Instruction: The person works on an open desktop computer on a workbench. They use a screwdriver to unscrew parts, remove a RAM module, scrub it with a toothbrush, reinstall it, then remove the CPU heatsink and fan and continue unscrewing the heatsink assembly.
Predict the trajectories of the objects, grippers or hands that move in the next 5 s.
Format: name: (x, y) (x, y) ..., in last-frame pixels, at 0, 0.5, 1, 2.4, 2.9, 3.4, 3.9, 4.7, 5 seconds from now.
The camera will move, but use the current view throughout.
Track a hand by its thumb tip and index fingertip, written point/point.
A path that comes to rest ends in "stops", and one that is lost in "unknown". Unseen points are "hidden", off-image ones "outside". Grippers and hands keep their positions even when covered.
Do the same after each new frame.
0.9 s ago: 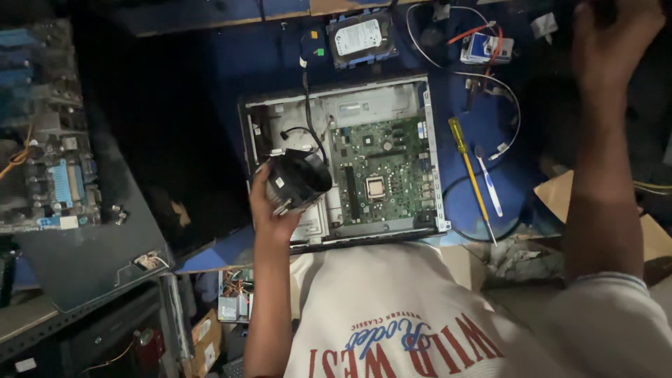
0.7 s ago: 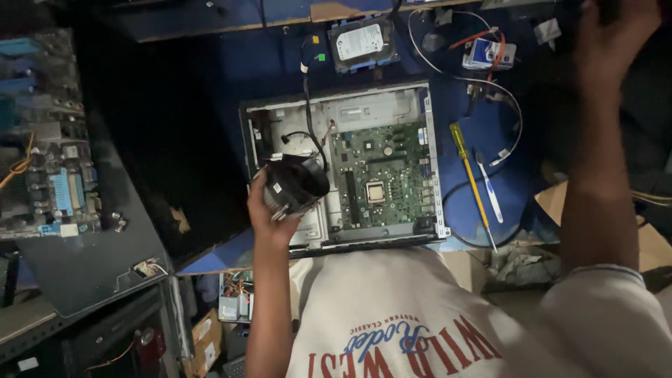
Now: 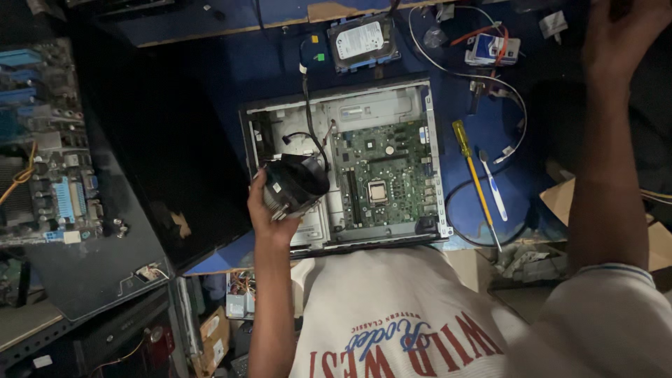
right hand: outside/(598, 10) outside (597, 8)/outside (598, 36)/(590, 27) (608, 5)/outside (593, 13)/(594, 2) outside outside (583, 1)/outside

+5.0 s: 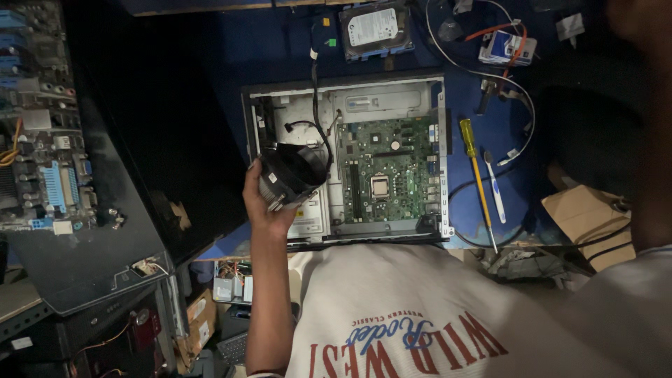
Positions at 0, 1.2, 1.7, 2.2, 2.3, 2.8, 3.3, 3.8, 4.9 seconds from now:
CPU heatsink with black fan: (290, 175) (290, 176) (290, 176) (290, 176) (290, 176) (293, 178) (322, 191) (334, 237) (351, 245)
black and green handled screwdriver: hidden hidden hidden hidden hidden (621, 34) (459, 219) (460, 250) (454, 268)
left hand: (256, 163)/(271, 153) (255, 163)/(270, 153) (255, 163)/(272, 152) (256, 163)/(271, 154) (255, 163)/(270, 154) (276, 174)/(271, 156) (291, 175)/(304, 164) (325, 270)/(323, 205) (357, 301)/(342, 223)

